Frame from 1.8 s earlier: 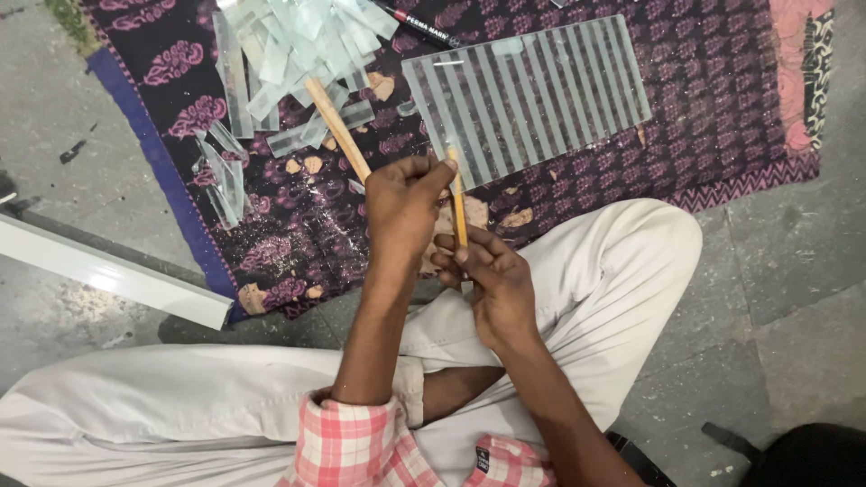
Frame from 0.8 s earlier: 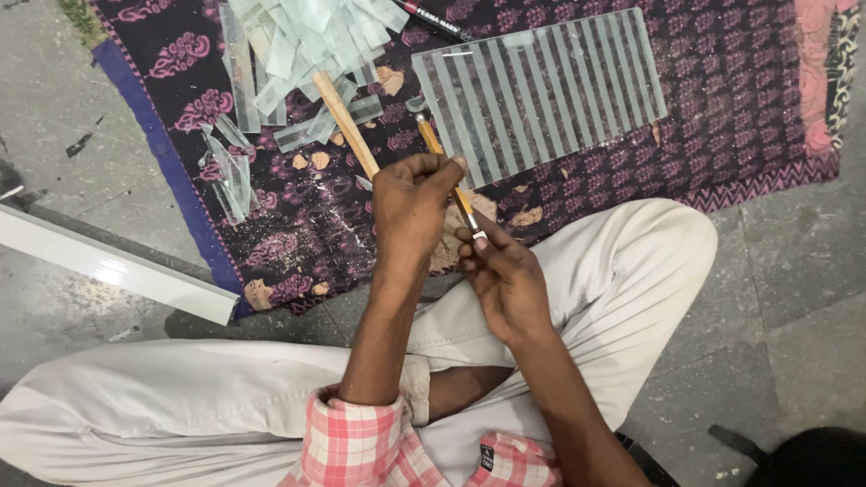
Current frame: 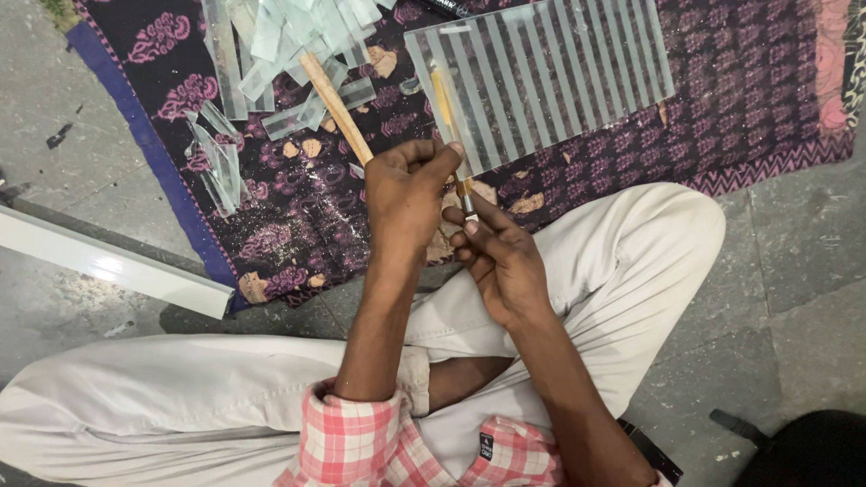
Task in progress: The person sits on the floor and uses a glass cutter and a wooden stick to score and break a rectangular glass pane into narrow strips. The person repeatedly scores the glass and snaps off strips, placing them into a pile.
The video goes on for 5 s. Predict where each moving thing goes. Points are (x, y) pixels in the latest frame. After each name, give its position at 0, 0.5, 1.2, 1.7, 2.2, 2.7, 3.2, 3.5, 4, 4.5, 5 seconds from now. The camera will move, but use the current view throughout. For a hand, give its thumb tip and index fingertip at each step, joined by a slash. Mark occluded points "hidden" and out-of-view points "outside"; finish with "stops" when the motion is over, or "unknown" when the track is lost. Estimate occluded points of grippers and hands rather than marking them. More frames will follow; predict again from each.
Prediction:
yellow glass cutter: (452, 142) (462, 138) (449, 136) (454, 131) (449, 143) (430, 210) (439, 220) (614, 128) (709, 103) outside (650, 28)
wooden stick: (348, 127) (348, 127) (348, 127) (348, 127) (348, 127) (348, 127) (348, 127) (349, 167) (344, 164) (378, 168) (383, 162)
striped glass pane: (544, 80) (543, 81) (541, 82) (543, 82) (542, 84) (557, 101) (557, 101) (557, 101) (531, 104) (490, 109) (490, 109)
narrow glass strip: hidden hidden hidden hidden hidden (370, 121) (274, 45) stops
left hand: (454, 145)/(454, 160) (455, 146)/(455, 157) (454, 147)/(454, 156) (453, 148)/(453, 160) (454, 144)/(457, 156) (390, 139)/(391, 147) (316, 134)/(304, 141) (369, 187)/(346, 196) (363, 182)/(346, 187) (390, 187)/(377, 192) (399, 180)/(378, 182)
right hand: (471, 225)/(461, 198) (476, 219)/(469, 189) (476, 220)/(467, 189) (479, 219)/(467, 192) (479, 223)/(467, 199) (466, 293)/(450, 268) (466, 298)/(452, 270) (635, 209)/(628, 208) (751, 163)/(741, 146) (818, 154)/(824, 130) (624, 132)/(624, 106)

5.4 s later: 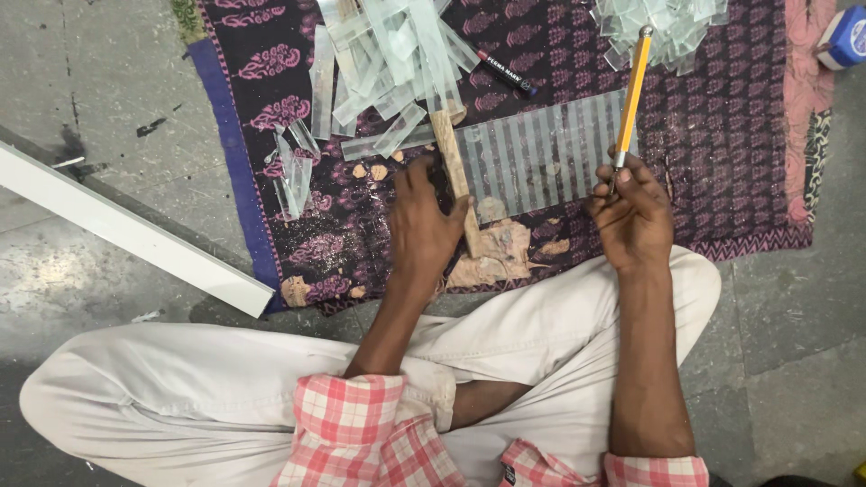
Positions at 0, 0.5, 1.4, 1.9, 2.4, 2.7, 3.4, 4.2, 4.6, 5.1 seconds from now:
yellow glass cutter: (632, 104) (631, 170) (582, 163) (548, 173) (528, 168) (523, 172) (515, 174) (505, 180) (504, 175) (520, 191)
left hand: (467, 201)/(427, 161) (482, 202)/(434, 120) (479, 221)/(446, 131) (480, 220)/(451, 127) (491, 208)/(432, 128) (487, 215)/(441, 127) (470, 203)/(451, 134) (449, 191)/(438, 132) (465, 187)/(441, 140) (471, 190)/(444, 128)
right hand: (623, 171)/(618, 155) (551, 169)/(572, 152) (524, 164)/(519, 154) (497, 155)/(499, 138) (484, 149)/(484, 128) (481, 149)/(486, 130) (478, 154)/(477, 136) (470, 153)/(460, 134) (461, 152)/(459, 139) (474, 162)/(478, 149)

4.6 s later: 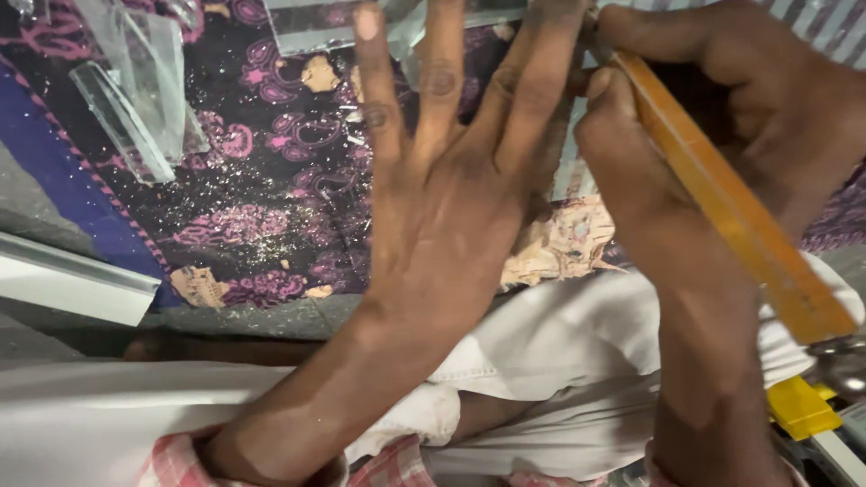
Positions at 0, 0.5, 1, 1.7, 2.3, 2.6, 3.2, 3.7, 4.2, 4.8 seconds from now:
yellow glass cutter: (717, 189) (710, 224) (644, 294) (624, 327) (839, 245) (625, 283) (528, 294) (566, 257) (570, 251) (577, 244)
wooden stick: (563, 147) (577, 146) (572, 115) (589, 118) (478, 96) (429, 107) (437, 108) stops
striped glass pane: (798, 27) (798, 27) (798, 27) (798, 27) (798, 27) (798, 27) (803, 75) (845, 95) outside outside
left hand: (544, 137)/(550, 9) (556, 147)/outside (558, 186)/outside (561, 198)/outside (566, 164)/(575, 100) (562, 91)/(539, 89) (589, 54)/(532, 89) (633, 83)/(611, 75) (692, 76)/(664, 66) (682, 72)/(655, 64)
right hand: (604, 73)/(620, 36) (611, 102)/(641, 75) (580, 200)/(594, 172) (564, 258)/(585, 224) (795, 241)/(715, 270) (616, 308)/(577, 300) (536, 339)/(520, 291) (572, 318)/(550, 263) (579, 311)/(554, 251) (581, 310)/(553, 249)

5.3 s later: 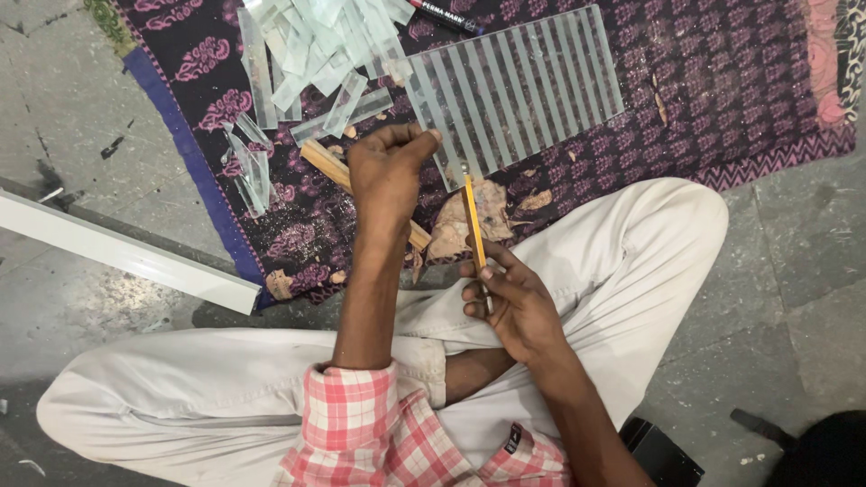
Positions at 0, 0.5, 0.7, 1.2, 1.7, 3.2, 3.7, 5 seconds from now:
yellow glass cutter: (476, 235) (468, 244) (467, 236) (469, 233) (472, 231) (463, 218) (458, 207) (448, 197)
right hand: (487, 272)/(475, 246) (485, 273)/(468, 253) (481, 273)/(460, 251) (484, 269)/(465, 248) (483, 270)/(463, 247) (472, 249)/(460, 231) (472, 243)/(460, 218) (473, 244)/(459, 221)

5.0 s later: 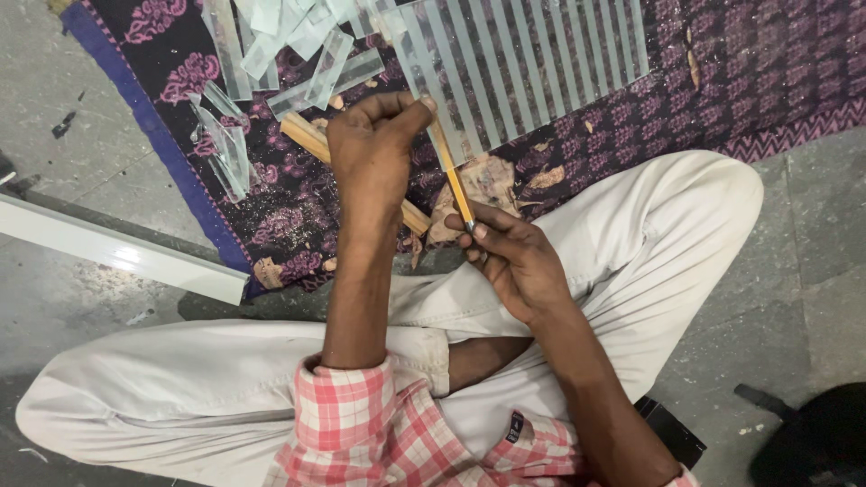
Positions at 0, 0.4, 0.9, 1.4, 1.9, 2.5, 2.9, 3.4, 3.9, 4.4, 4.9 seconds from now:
yellow glass cutter: (452, 176) (454, 162) (446, 122) (440, 129) (431, 170) (433, 321) (448, 331) (667, 105) (479, 86) (476, 104) outside
wooden stick: (349, 168) (349, 168) (349, 168) (349, 168) (349, 168) (349, 168) (349, 168) (347, 239) (355, 226) (358, 215) (367, 211)
striped glass pane: (524, 61) (524, 60) (521, 58) (524, 62) (545, 79) (545, 79) (545, 79) (545, 79) (527, 112) (522, 148) (521, 153)
narrow glass strip: hidden hidden hidden hidden (429, 83) (372, 95) (354, 19) stops
left hand: (425, 103)/(422, 103) (426, 104)/(422, 104) (429, 104)/(425, 104) (430, 102)/(425, 105) (423, 94)/(417, 97) (367, 110)/(363, 111) (314, 181)/(298, 191) (337, 241)/(321, 257) (341, 233)/(332, 240) (339, 222)/(332, 228) (351, 218)/(344, 221)
right hand: (481, 229)/(464, 202) (480, 228)/(463, 202) (465, 199)/(455, 172) (466, 197)/(454, 175) (472, 227)/(453, 223) (463, 372)/(449, 356) (472, 387)/(460, 368) (705, 169)/(708, 142) (479, 100)/(484, 61) (507, 50)/(498, 58) outside

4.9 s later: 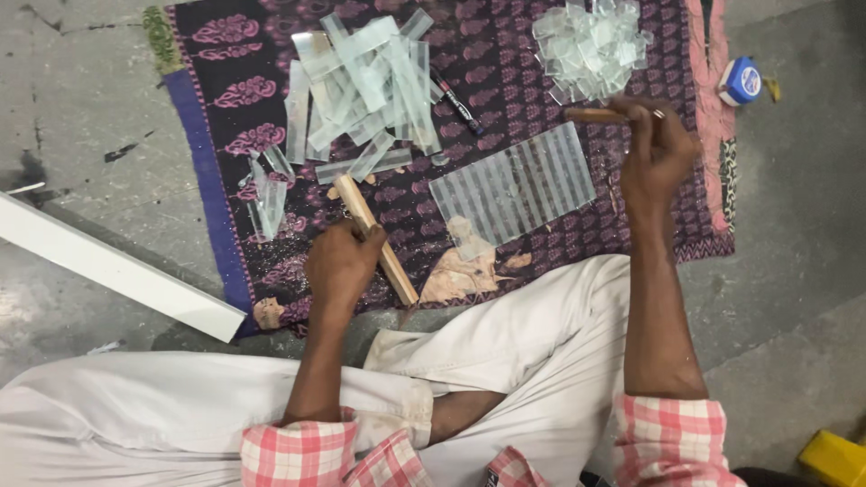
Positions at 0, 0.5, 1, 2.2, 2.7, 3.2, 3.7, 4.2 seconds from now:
yellow glass cutter: (606, 116) (620, 152) (623, 152) (631, 157) (650, 176) (532, 289) (573, 248) (588, 248)
wooden stick: (377, 241) (386, 244) (383, 250) (435, 222) (445, 223) (449, 218) (451, 220) (451, 228)
left hand: (381, 232)/(366, 240) (387, 233)/(377, 240) (388, 235)/(379, 243) (443, 253)/(420, 185) (454, 261)/(435, 182) (456, 253)/(435, 176) (459, 254)/(436, 177) (461, 250)/(427, 175)
right hand: (634, 102)/(623, 102) (660, 126)/(643, 135) (656, 139)/(641, 142) (688, 147)/(659, 151) (724, 185)/(696, 193) (536, 257)/(519, 222) (573, 243)/(583, 200) (581, 237)/(567, 231)

